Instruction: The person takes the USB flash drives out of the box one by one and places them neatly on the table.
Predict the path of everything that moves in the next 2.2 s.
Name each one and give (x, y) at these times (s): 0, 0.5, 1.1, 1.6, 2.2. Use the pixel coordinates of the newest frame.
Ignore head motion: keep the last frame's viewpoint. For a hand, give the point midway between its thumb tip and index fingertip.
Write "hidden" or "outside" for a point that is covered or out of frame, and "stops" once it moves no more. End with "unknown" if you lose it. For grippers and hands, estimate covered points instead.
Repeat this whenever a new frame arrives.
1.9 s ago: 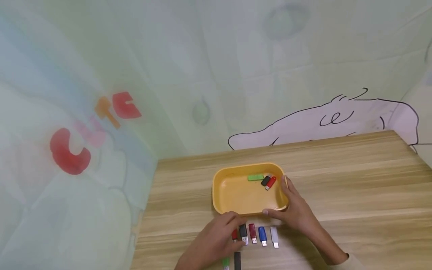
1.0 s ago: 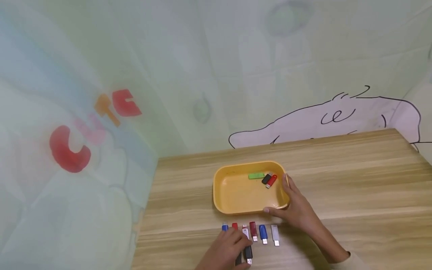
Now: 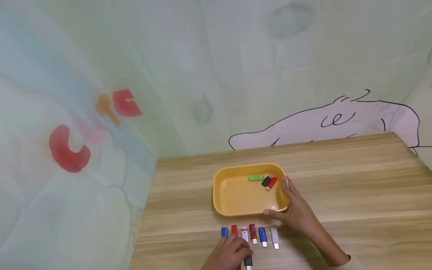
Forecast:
left hand: (246, 262) (241, 249) (242, 235) (239, 210) unknown

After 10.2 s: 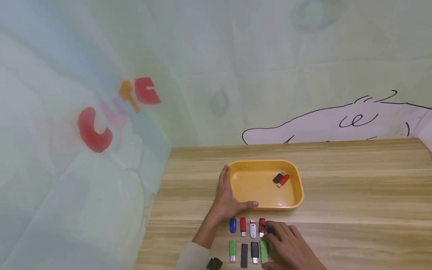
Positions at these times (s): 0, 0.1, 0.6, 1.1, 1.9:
right hand: (252, 250) (252, 251) (252, 251) (251, 246) (262, 206)

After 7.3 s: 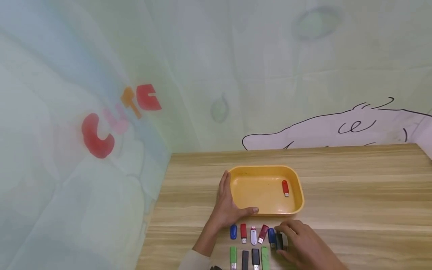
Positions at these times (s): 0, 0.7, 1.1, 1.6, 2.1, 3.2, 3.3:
black USB flash drive: (279, 241) (278, 253) (277, 260) stops
right hand: (266, 241) (264, 253) (261, 263) (261, 267) (260, 267) (265, 225) (266, 219)

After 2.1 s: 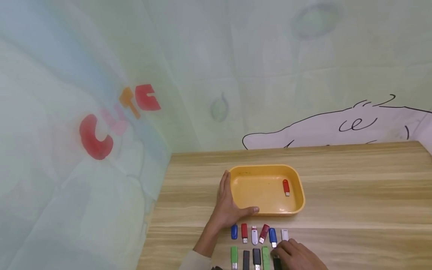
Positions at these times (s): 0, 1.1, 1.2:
right hand: (261, 267) (266, 225) (267, 219)

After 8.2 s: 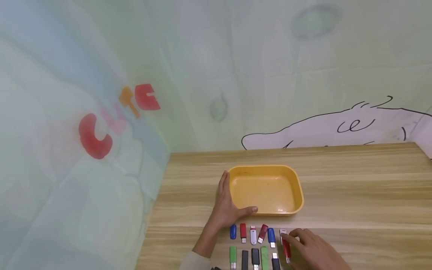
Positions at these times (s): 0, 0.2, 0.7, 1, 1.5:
bright red USB flash drive: hidden (287, 255) (287, 260) (287, 263) hidden

